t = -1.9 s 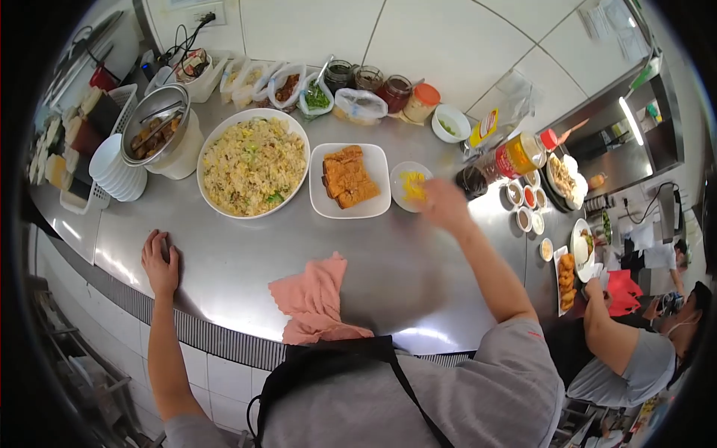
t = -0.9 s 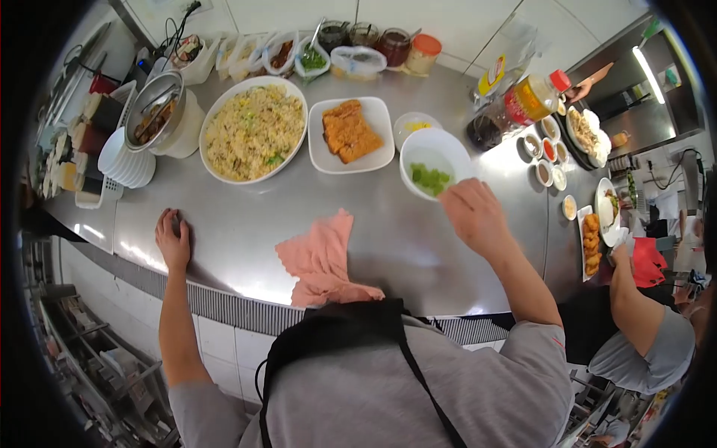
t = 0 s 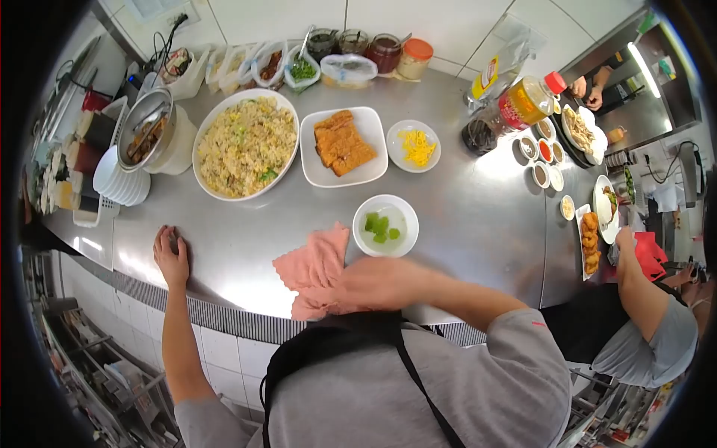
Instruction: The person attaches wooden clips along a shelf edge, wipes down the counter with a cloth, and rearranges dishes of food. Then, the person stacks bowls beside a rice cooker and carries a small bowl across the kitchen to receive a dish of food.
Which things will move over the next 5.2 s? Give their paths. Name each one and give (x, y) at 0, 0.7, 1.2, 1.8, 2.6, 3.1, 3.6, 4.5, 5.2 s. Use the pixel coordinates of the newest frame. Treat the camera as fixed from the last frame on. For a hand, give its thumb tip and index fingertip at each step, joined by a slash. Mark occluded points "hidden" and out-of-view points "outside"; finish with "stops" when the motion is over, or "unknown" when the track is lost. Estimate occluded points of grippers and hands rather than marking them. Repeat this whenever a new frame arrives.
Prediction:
pink cloth: (315, 272) (470, 73) (436, 92) (420, 106) (420, 106) (420, 106) (420, 106) (461, 127) (433, 233)
large oil bottle with red cap: (513, 112) (513, 112) (513, 112) (518, 108) (463, 43) stops
squeeze bottle of red-brown sauce: hidden hidden hidden hidden (523, 111) (523, 111) (517, 101) (508, 96) (508, 96)
left hand: (178, 237)/(170, 226) (177, 238)/(169, 226) (177, 238)/(169, 226) (177, 239)/(170, 227) (179, 239)/(171, 228) (180, 239)/(171, 228) (180, 237)/(171, 226) (212, 248)/(217, 240) (359, 223)/(366, 218)
right hand: (359, 282)/(347, 265) (462, 71)/(474, 58) (432, 80)/(440, 74) (487, 120)/(529, 121) (451, 67)/(488, 66) (462, 93)/(487, 81) (508, 109)/(527, 108) (468, 113)/(467, 111) (426, 248)/(433, 233)

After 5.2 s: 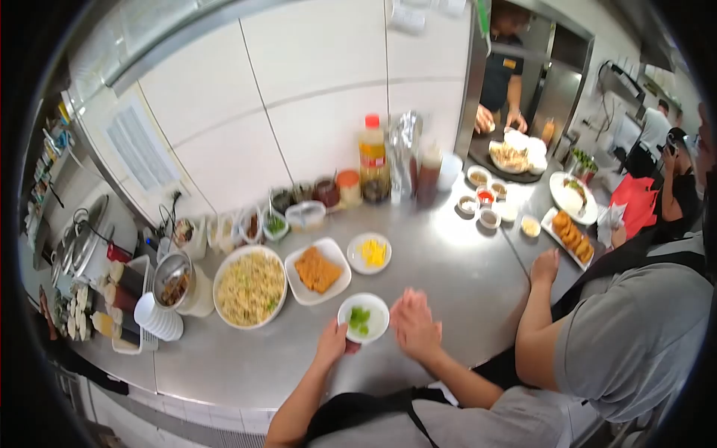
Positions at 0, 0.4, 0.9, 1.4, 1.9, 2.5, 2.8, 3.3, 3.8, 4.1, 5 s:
small white bowl of green herbs: (363, 317) (346, 325) (344, 326) (345, 326) (345, 326) (345, 326) (345, 327) (338, 328) (269, 363) (239, 374) (192, 402)
pink cloth: (408, 309) (404, 312) (404, 317) (404, 317) (404, 317) (404, 317) (421, 265) (363, 258) (410, 222) (349, 331) (237, 357)
small dish of yellow garnish: (369, 253) (369, 253) (369, 253) (369, 253) (365, 234) (352, 217) stops
left hand: (343, 320)/(350, 317) (330, 330)/(336, 325) (328, 331)/(331, 324) (328, 332)/(328, 323) (329, 332)/(328, 321) (328, 332)/(327, 321) (329, 332)/(328, 322) (323, 339)/(323, 326) (258, 373)/(261, 359) (229, 383)/(233, 370) (185, 411)/(188, 400)
right hand: (401, 321)/(400, 307) (393, 327)/(393, 314) (413, 102)/(416, 56) (382, 218)/(383, 216) (378, 219)/(379, 219) (384, 270)/(382, 266) (411, 255)/(415, 243) (361, 275)/(353, 269) (405, 232)/(403, 217) (355, 355)/(341, 344) (235, 375)/(226, 356)

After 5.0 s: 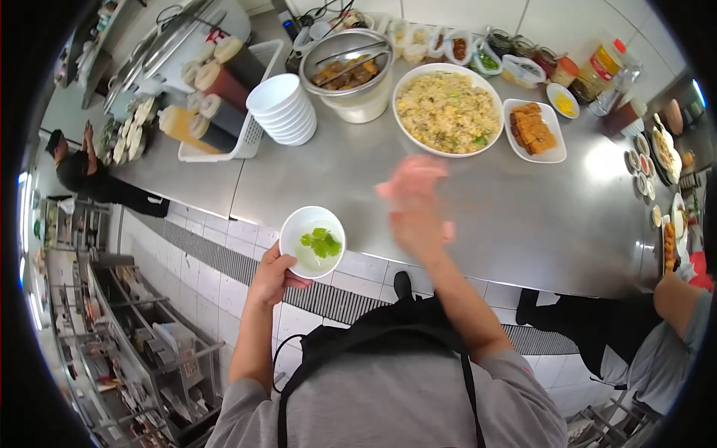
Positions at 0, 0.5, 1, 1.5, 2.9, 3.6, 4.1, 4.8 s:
small white bowl of green herbs: (313, 241) (256, 258) (292, 228) (361, 192) stops
pink cloth: (412, 187) (294, 159) (396, 283) (445, 211) stops
stack of white bowls: (282, 110) (282, 110) (282, 110) (282, 110) (169, 8) (243, 21) (238, 23) outside
left hand: (293, 256)/(300, 236) (244, 276)/(249, 258) (274, 245)/(279, 227) (339, 206)/(346, 188) (151, 5)/outside (240, 18)/(251, 21) (234, 21)/(238, 24) (142, 110)/(146, 102)
right hand: (399, 211)/(400, 182) (306, 172)/(291, 163) (407, 277)/(405, 270) (388, 154)/(380, 145) (180, 4)/outside (255, 17)/(258, 20) (248, 19)/(267, 9) (265, 5)/(266, 2)

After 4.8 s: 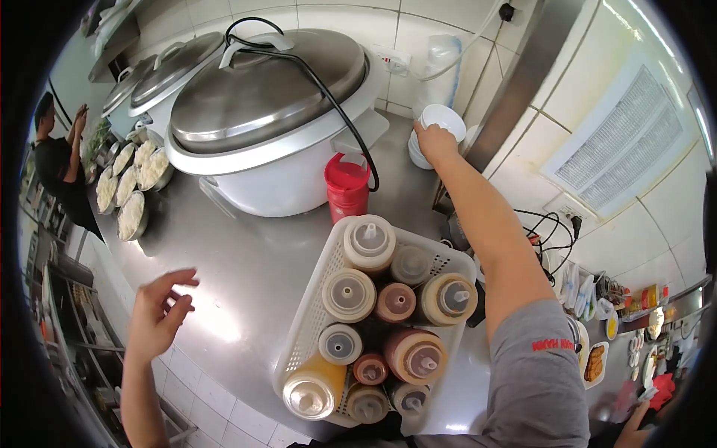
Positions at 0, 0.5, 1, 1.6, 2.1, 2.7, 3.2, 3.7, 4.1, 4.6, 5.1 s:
small white bowl of green herbs: (499, 436) (499, 436) (499, 436) (499, 436) (499, 436) (499, 436) (499, 436) (504, 434) (487, 443) outside outside
pink cloth: (543, 437) (543, 437) (543, 437) (543, 437) (543, 437) (543, 437) (537, 416) outside (554, 422) (469, 378) (425, 390)
left hand: (189, 297)/(193, 273) (227, 329)/(224, 329) (227, 329)/(224, 329) (228, 329)/(225, 328) (259, 379)/(269, 381) (286, 384)/(298, 394) outside (500, 435)/(497, 419) outside/(474, 435) outside outside
right hand: (421, 134)/(419, 124) (401, 124)/(402, 109) (399, 130)/(415, 109) (422, 157)/(410, 147) (469, 430)/(470, 432) outside (558, 407)/(566, 411) outside (549, 418)/(566, 410) (457, 391)/(475, 374) (411, 406)/(419, 389)

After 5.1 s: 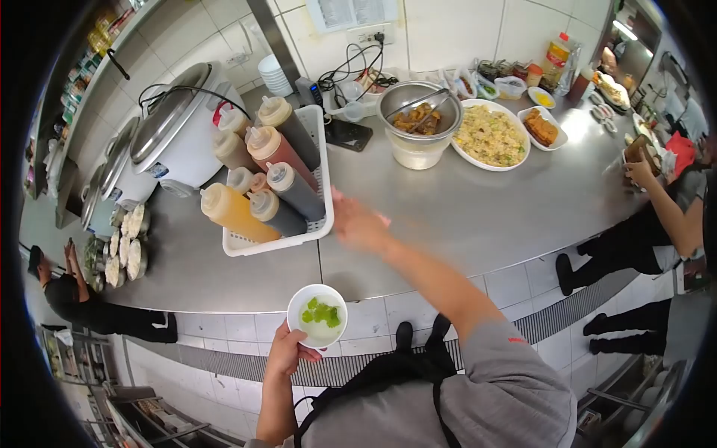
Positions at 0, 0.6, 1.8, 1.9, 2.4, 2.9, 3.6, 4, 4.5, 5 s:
small white bowl of green herbs: (317, 316) (401, 290) (658, 359) (665, 354) (686, 330) (699, 293) hidden hidden hidden hidden
pink cloth: (356, 215) (466, 230) hidden hidden hidden hidden hidden hidden hidden hidden
left hand: (303, 332)/(309, 314) (377, 298)/(389, 281) (660, 350)/(659, 350) (667, 344)/(665, 345) (689, 323)/(686, 324) unknown
right hand: (343, 227)/(333, 204) (465, 241)/(468, 223) (584, 395)/(581, 395) (608, 387)/(604, 387) (686, 336)/(685, 332) unknown

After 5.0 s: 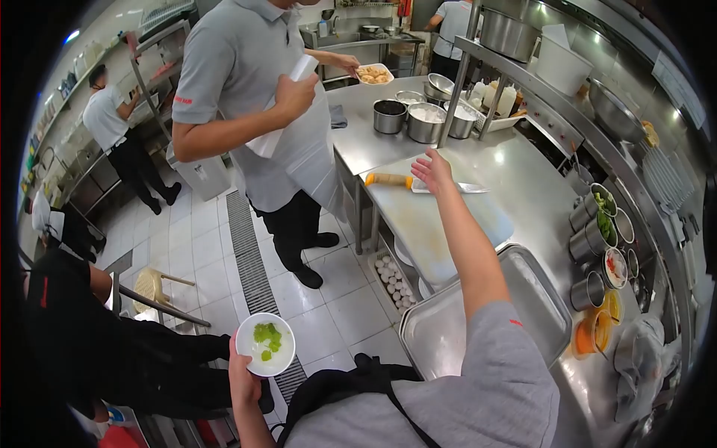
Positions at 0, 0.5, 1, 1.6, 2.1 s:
small white bowl of green herbs: (266, 344) (257, 350) (244, 393) outside hidden
white dish of fried pieces: (373, 74) (362, 125) (276, 261) hidden hidden
left hand: (249, 355)/(245, 326) (243, 362)/(237, 332) (232, 408)/(217, 383) outside unknown
right hand: (427, 144)/(426, 150) (393, 130)/(390, 142) (404, 203)/(393, 191) outside unknown

